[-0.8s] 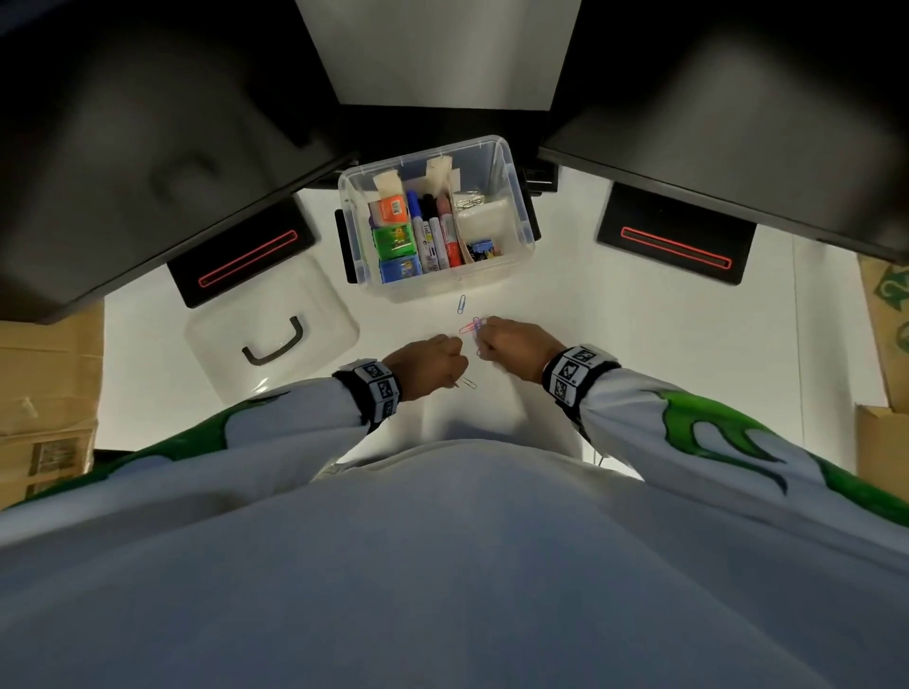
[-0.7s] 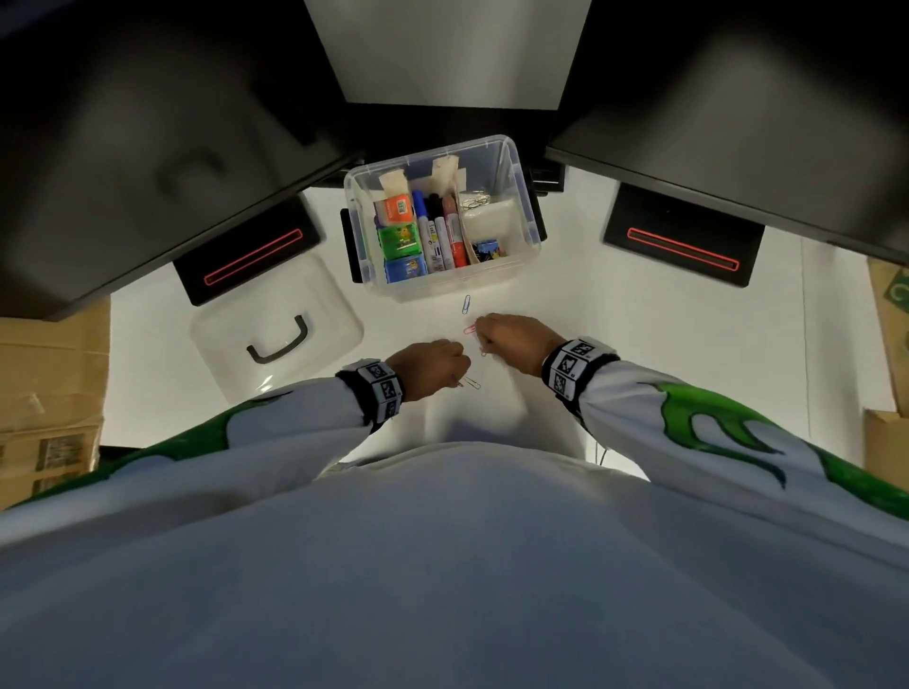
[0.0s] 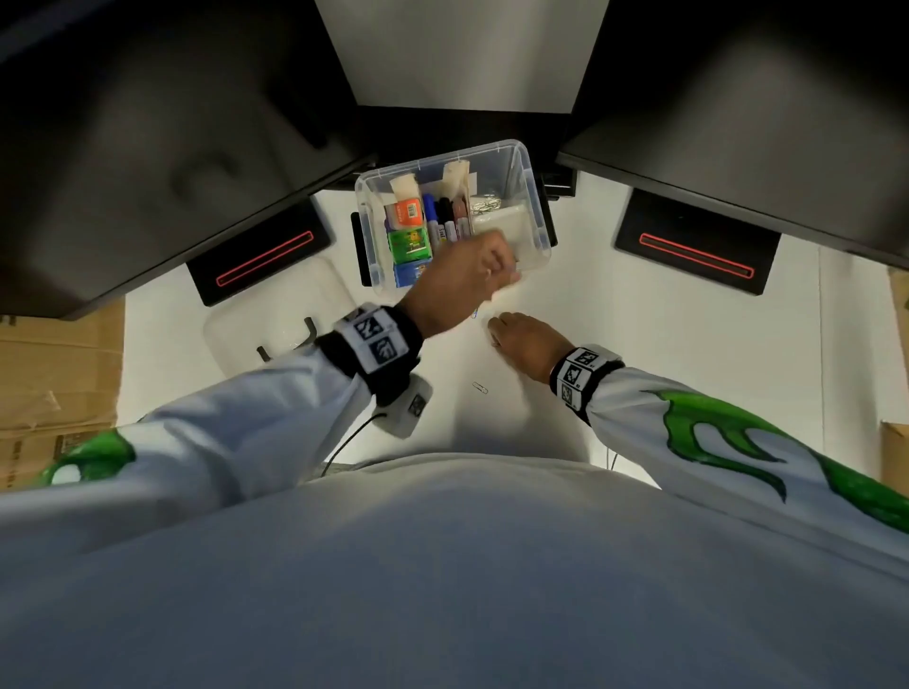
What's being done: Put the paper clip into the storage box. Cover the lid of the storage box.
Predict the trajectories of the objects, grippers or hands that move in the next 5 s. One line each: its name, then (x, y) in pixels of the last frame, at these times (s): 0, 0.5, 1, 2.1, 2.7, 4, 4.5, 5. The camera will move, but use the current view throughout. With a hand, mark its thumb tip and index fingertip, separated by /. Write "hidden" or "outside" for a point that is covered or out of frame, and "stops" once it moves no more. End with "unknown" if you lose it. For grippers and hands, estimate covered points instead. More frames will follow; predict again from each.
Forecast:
pink paper clip: (513, 296) (546, 260) (492, 206) hidden hidden hidden hidden hidden
clear lid with black handle: (277, 321) (277, 321) (277, 321) (277, 321) (277, 321) (251, 333) (427, 238) (431, 238)
clear plastic storage box: (453, 222) (453, 222) (453, 222) (453, 222) (441, 225) (438, 253) stops
left hand: (515, 271)/(505, 271) (485, 185)/(485, 187) (480, 317)/(472, 288) (488, 183)/(500, 183) (442, 282)/(446, 269) (318, 359)/(310, 340) (463, 295)/(475, 277) (477, 296)/(488, 287)
right hand: (500, 338)/(497, 328) (532, 235)/(529, 239) (496, 255)/(500, 262) (480, 381)/(481, 379) (505, 190)/(501, 192) (537, 388)/(535, 348) (551, 326)/(550, 311) (523, 255)/(532, 237)

